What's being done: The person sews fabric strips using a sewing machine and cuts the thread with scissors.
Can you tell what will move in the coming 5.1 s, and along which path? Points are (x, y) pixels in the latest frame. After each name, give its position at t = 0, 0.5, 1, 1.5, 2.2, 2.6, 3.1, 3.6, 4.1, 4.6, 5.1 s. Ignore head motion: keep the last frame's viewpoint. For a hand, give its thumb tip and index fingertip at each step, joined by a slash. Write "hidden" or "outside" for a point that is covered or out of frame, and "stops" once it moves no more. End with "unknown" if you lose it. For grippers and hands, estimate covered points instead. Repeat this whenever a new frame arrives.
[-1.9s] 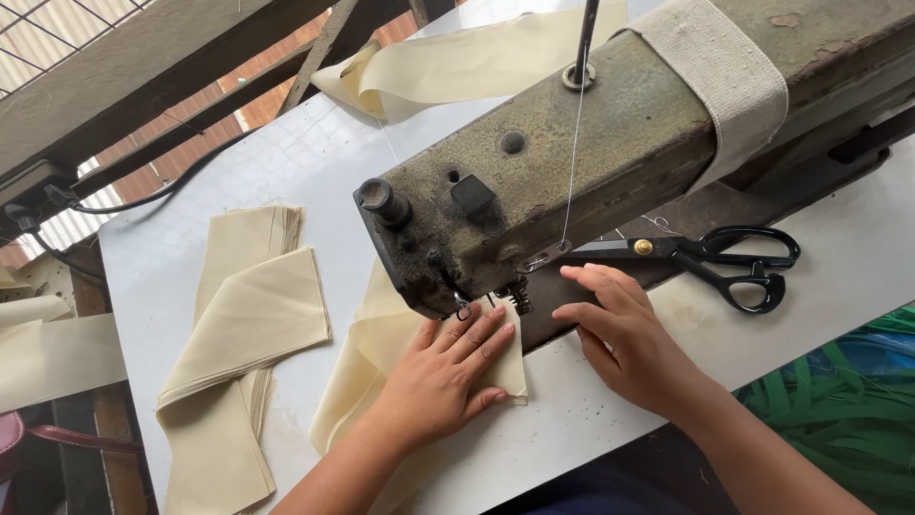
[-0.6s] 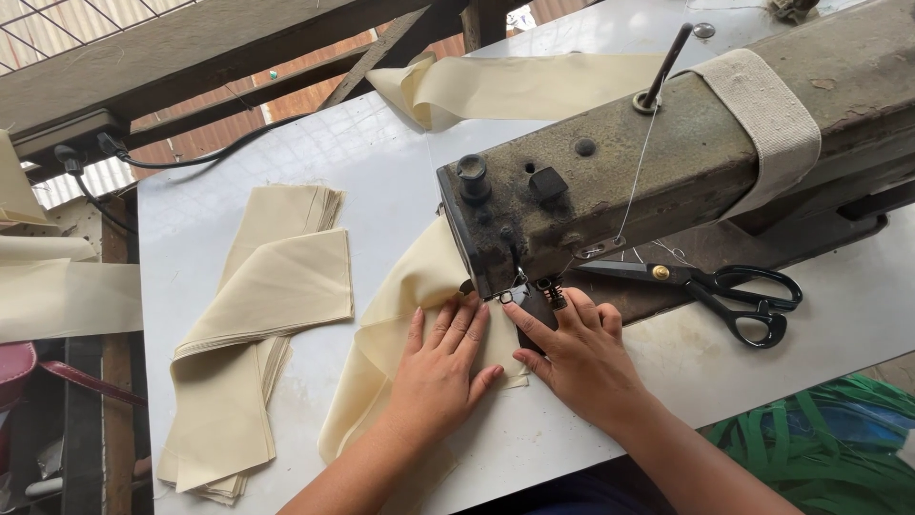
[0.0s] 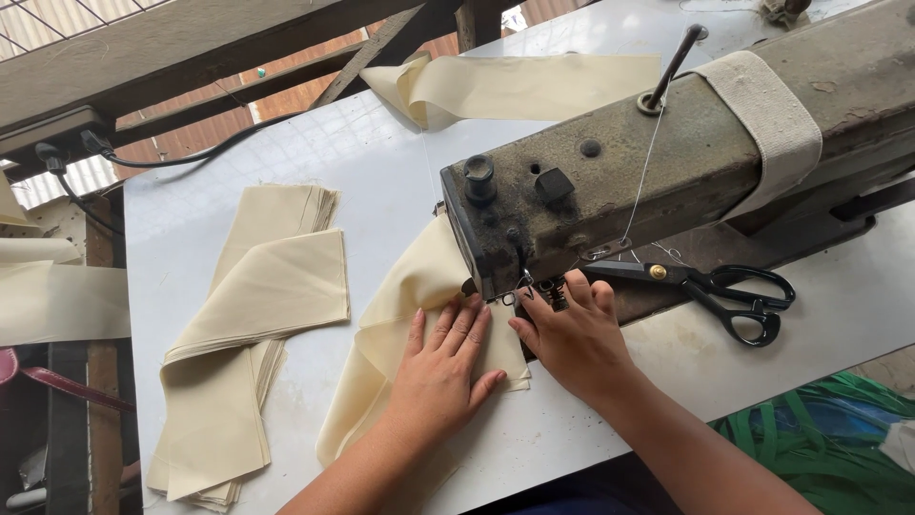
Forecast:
left hand: (503, 373)/(486, 309) (504, 367)/(483, 302) (503, 375)/(487, 311) (503, 375)/(489, 310) (504, 375)/(496, 312) (506, 371)/(505, 314) (502, 373)/(503, 313) (504, 363)/(514, 316) (472, 352)/(484, 322) (486, 379)/(484, 313) (480, 392)/(482, 310)
right hand: (516, 324)/(523, 294) (564, 408)/(518, 380) (557, 402)/(519, 384) (553, 352)/(522, 330) (513, 394)/(522, 356) (516, 395)/(535, 365) (514, 399)/(525, 350) (512, 395)/(526, 353) (513, 399)/(525, 358) (515, 408)/(532, 352) (513, 417)/(531, 360)

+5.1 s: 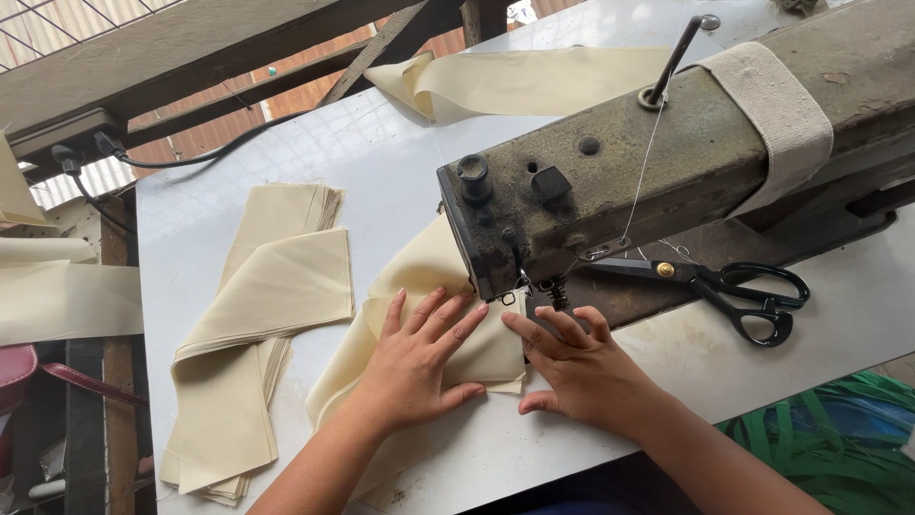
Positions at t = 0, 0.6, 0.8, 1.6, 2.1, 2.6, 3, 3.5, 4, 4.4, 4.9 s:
left hand: (484, 391)/(486, 309) (483, 392)/(486, 318) (484, 393)/(487, 319) (496, 384)/(496, 333) (479, 357)/(496, 357) (493, 357)/(494, 353) (488, 350)/(483, 315) (487, 350)/(478, 314) (487, 352)/(477, 316) (491, 349)/(499, 320) (489, 369)/(487, 323)
right hand: (517, 416)/(536, 359) (520, 416)/(537, 360) (523, 432)/(539, 390) (561, 407)/(526, 382) (560, 405)/(528, 388) (556, 407)/(525, 387) (522, 378)/(519, 322) (509, 360)/(510, 307) (514, 359)/(509, 308) (537, 408)/(531, 358) (526, 443)/(517, 396)

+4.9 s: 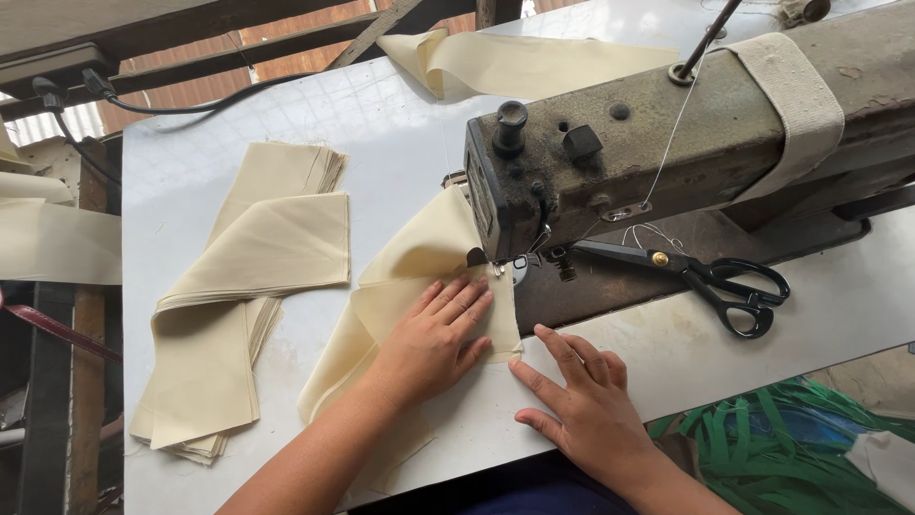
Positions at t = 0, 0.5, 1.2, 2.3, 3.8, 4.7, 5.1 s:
layered cream fabric strips: (406, 326) (413, 329) (418, 333) (419, 332) stops
left hand: (488, 340)/(490, 294) (495, 339)/(491, 292) (500, 345)/(496, 297) (505, 350)/(500, 294) (381, 299)/(389, 269) (379, 302)/(385, 266) (379, 302)/(386, 262)
right hand: (519, 414)/(514, 368) (526, 417)/(520, 358) (539, 410)/(528, 359) (544, 313)/(516, 290) (513, 298)/(514, 274) (522, 276)/(527, 278) (531, 273)/(528, 274)

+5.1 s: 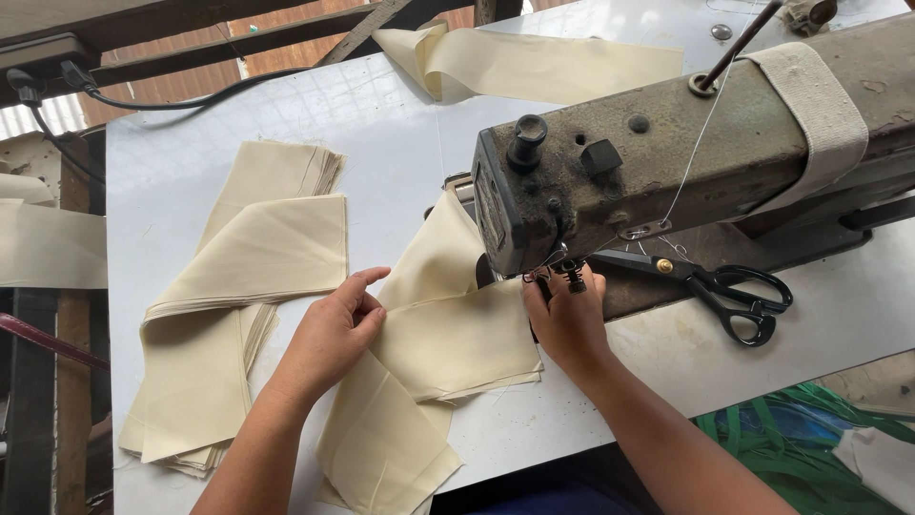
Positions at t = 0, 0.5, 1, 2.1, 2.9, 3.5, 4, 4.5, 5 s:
left hand: (377, 315)/(384, 272) (377, 316)/(382, 272) (376, 315)/(381, 270) (376, 317)/(382, 272) (378, 315)/(383, 269) (380, 315)/(383, 269) (378, 317)/(385, 270) (374, 316)/(385, 268) (433, 330)/(447, 308)
right hand: (532, 283)/(529, 283) (513, 299)/(514, 293) (513, 299)/(514, 290) (510, 306)/(511, 287) (514, 304)/(514, 297) (506, 303)/(510, 287) (509, 307)/(499, 292) (517, 301)/(513, 292) (514, 298)/(523, 283)

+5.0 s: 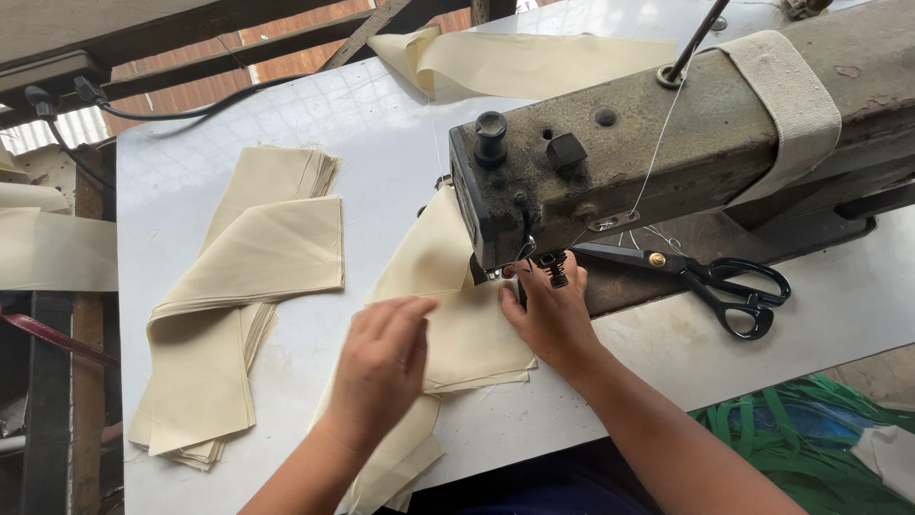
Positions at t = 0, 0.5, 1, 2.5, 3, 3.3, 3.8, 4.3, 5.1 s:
left hand: (419, 325)/(433, 303) (488, 353)/(490, 305) (486, 351)/(486, 302) (483, 352)/(489, 305) (483, 352)/(487, 305) (483, 352)/(487, 305) (483, 351)/(488, 304) (488, 359)/(489, 304) (484, 347)/(483, 295)
right hand: (506, 294)/(515, 278) (551, 304)/(517, 294) (555, 384)/(513, 365) (564, 383)/(518, 365) (526, 408)/(519, 357) (526, 404)/(519, 357) (525, 407)/(520, 357) (521, 407)/(520, 358) (517, 392)/(517, 345)

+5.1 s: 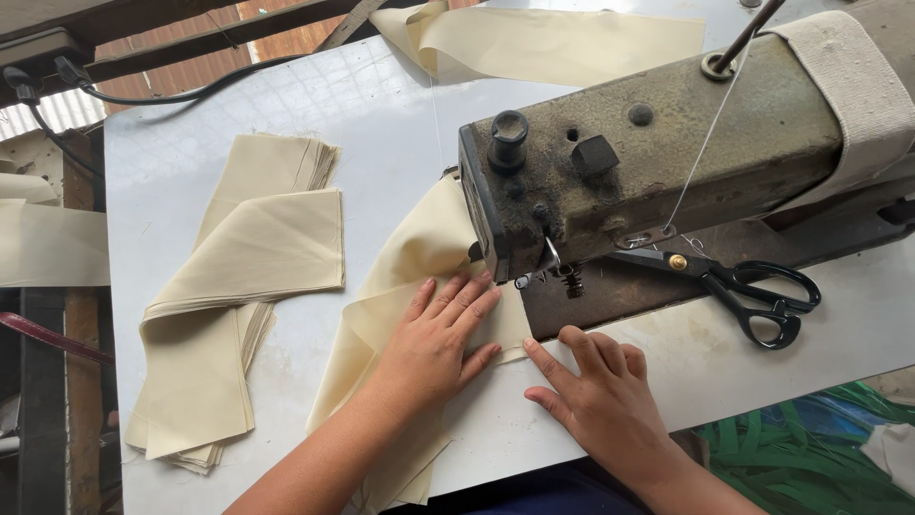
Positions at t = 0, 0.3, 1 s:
layered cream fabric strips: (410, 329) (407, 314) (386, 270)
left hand: (495, 346)/(495, 292) (492, 332)/(490, 277) (475, 277)/(471, 222)
right hand: (530, 394)/(531, 345) (525, 377)/(528, 330) (593, 356)/(597, 311)

